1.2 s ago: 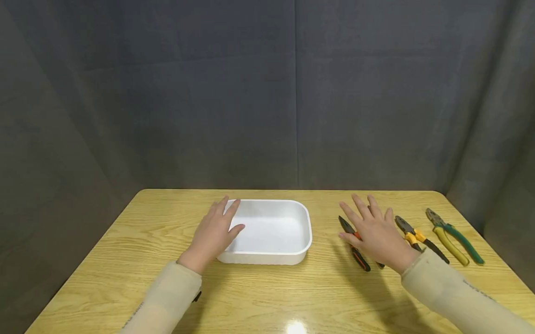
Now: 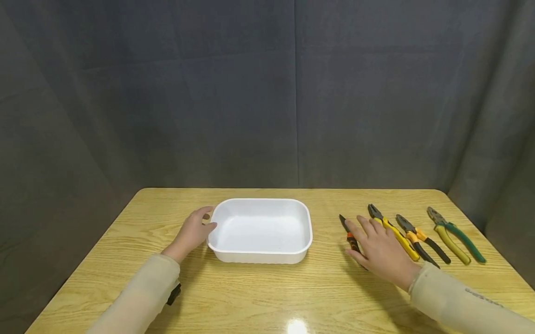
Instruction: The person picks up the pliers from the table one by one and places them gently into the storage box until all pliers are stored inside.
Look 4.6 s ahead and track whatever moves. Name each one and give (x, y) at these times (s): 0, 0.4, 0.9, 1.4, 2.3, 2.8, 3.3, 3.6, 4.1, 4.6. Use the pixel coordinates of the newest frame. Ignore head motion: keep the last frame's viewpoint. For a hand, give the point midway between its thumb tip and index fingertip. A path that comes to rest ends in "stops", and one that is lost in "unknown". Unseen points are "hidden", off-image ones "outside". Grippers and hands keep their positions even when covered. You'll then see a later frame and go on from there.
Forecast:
red and black needle-nose pliers: (352, 237) (352, 237) (352, 237) (352, 237) (355, 235) (356, 233) (355, 225) (353, 222) (344, 217) (329, 211)
right hand: (342, 233) (341, 237) (341, 240) (342, 241) (342, 241) (346, 238) (346, 232) (344, 229) (337, 224) (324, 220)

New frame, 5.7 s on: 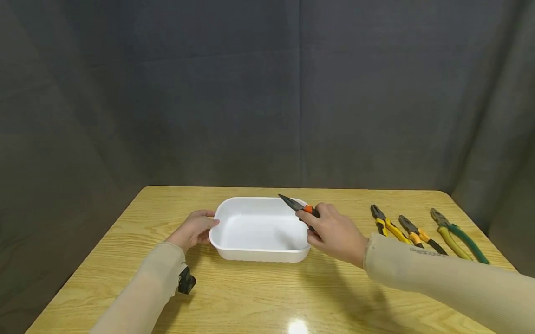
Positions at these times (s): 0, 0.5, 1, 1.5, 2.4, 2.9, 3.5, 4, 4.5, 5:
red and black needle-nose pliers: (306, 210) (301, 210) (295, 209) (287, 206) (267, 213) (259, 219) (250, 230) (248, 237) (250, 240) (255, 241)
right hand: (303, 220) (299, 219) (294, 220) (288, 216) (272, 220) (264, 224) (255, 234) (253, 240) (256, 243) (262, 234)

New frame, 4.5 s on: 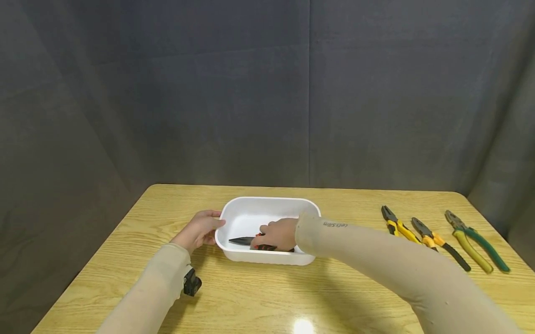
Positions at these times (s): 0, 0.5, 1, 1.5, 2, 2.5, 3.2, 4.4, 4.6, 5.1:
right hand: (262, 244) (268, 235) (287, 227) (297, 228) (312, 224) (323, 225) (336, 226) (368, 225) (374, 225) (383, 228)

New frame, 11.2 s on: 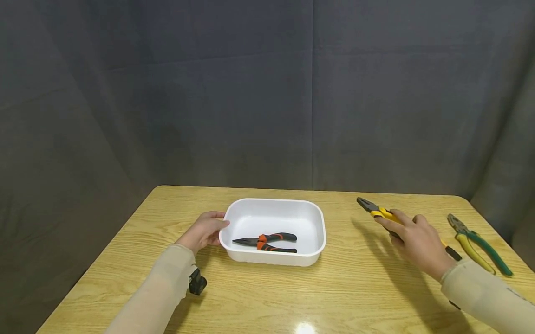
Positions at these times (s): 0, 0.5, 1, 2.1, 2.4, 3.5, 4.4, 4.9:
yellow and black combination pliers: (384, 216) (371, 213) (353, 210) (318, 211) (311, 209) (295, 210) (283, 209) (276, 212)
right hand: (378, 223) (365, 220) (349, 218) (318, 220) (309, 220) (297, 218) (284, 216) (279, 217)

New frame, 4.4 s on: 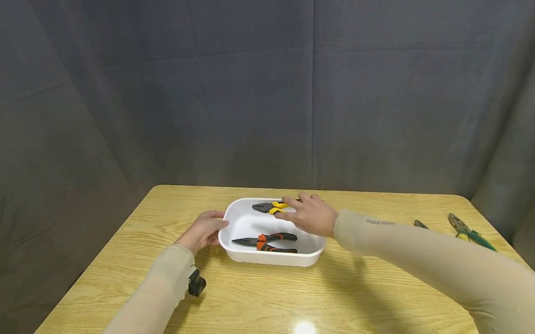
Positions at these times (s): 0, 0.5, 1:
yellow and black combination pliers: (283, 209) (276, 212) (271, 213)
right hand: (284, 215) (279, 217) (272, 217)

